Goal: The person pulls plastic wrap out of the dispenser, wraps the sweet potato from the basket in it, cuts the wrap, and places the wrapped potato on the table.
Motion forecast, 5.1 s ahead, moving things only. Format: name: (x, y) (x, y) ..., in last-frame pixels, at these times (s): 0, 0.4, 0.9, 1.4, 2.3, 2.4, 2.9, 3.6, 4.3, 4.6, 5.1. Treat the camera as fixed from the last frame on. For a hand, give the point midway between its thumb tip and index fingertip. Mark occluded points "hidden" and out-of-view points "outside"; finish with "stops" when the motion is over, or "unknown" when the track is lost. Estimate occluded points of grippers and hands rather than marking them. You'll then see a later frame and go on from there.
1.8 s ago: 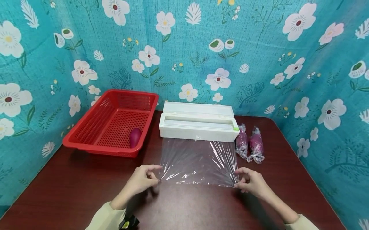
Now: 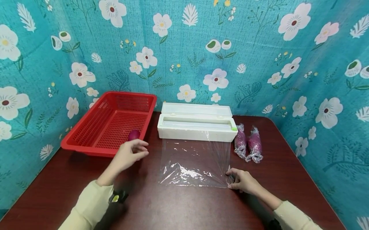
purple sweet potato: (134, 135) (134, 135) (134, 135) (134, 135) (134, 138) (134, 138) (130, 135) (124, 132) (154, 122) (175, 130) (188, 146)
left hand: (150, 150) (135, 134) (134, 134) (134, 135) (136, 134) (135, 134) (129, 128) (123, 123) (155, 114) (176, 123) (195, 142)

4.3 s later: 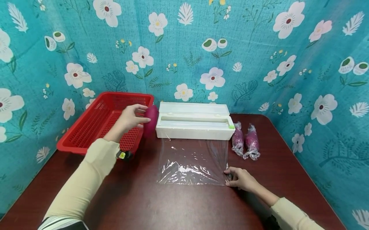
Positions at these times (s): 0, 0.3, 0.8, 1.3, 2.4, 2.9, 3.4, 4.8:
purple sweet potato: (150, 121) (172, 129) (186, 145) (204, 161) (204, 166) (202, 165) (198, 165) (198, 165)
left hand: (151, 114) (173, 122) (192, 141) (207, 160) (208, 166) (201, 166) (166, 184) (166, 180)

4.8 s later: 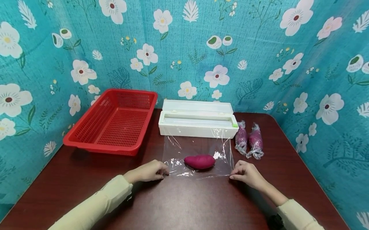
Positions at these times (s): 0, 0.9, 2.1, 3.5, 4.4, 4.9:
clear plastic wrap sheet: (198, 157) (198, 157) (198, 153) (198, 146) stops
purple sweet potato: (199, 162) (199, 162) (199, 161) (200, 151) (200, 147) (198, 148)
left hand: (168, 177) (170, 176) (168, 163) (176, 149) (190, 146) (191, 147)
right hand: (234, 177) (233, 175) (235, 167) (227, 153) (217, 149) (214, 146)

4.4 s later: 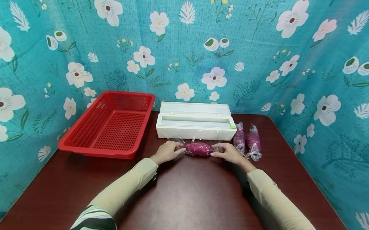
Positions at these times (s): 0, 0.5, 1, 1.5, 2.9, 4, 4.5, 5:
clear plastic wrap sheet: (197, 146) (197, 146) (196, 146) (196, 144) (195, 137) (195, 137) (196, 139) (198, 140)
purple sweet potato: (198, 149) (196, 150) (195, 150) (196, 148) (196, 139) (196, 139) (197, 143) (199, 143)
left hand: (188, 148) (189, 150) (187, 147) (187, 143) (191, 139) (190, 139) (190, 143) (195, 138)
right hand: (215, 151) (212, 148) (212, 150) (210, 149) (209, 140) (207, 138) (209, 142) (226, 133)

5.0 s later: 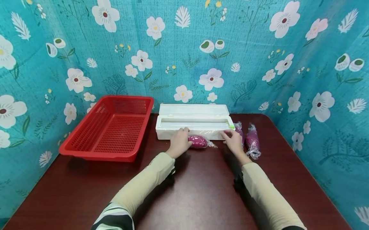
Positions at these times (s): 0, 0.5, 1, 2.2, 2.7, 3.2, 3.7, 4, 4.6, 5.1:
clear plastic wrap sheet: (197, 140) (204, 142) (189, 139) stops
left hand: (194, 138) (219, 134) (232, 133) (234, 123) (233, 123) (236, 125) (233, 127) stops

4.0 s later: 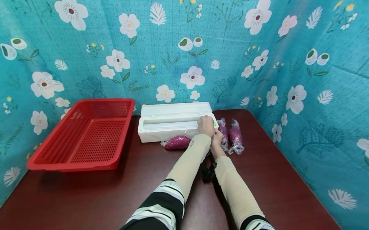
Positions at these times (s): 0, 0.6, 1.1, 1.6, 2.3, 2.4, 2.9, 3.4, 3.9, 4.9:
clear plastic wrap sheet: (176, 141) (176, 141) (176, 141) (176, 141) (176, 141) (175, 141) (175, 141) (193, 142) (185, 141) (179, 141)
green slide cutter: (216, 124) (216, 124) (216, 124) (216, 124) (213, 125) (213, 125) (211, 125) (199, 126) (186, 126) (157, 128)
left hand: (215, 123) (214, 123) (214, 123) (215, 123) (213, 124) (213, 124) (211, 124) (201, 125) (188, 125) (157, 127)

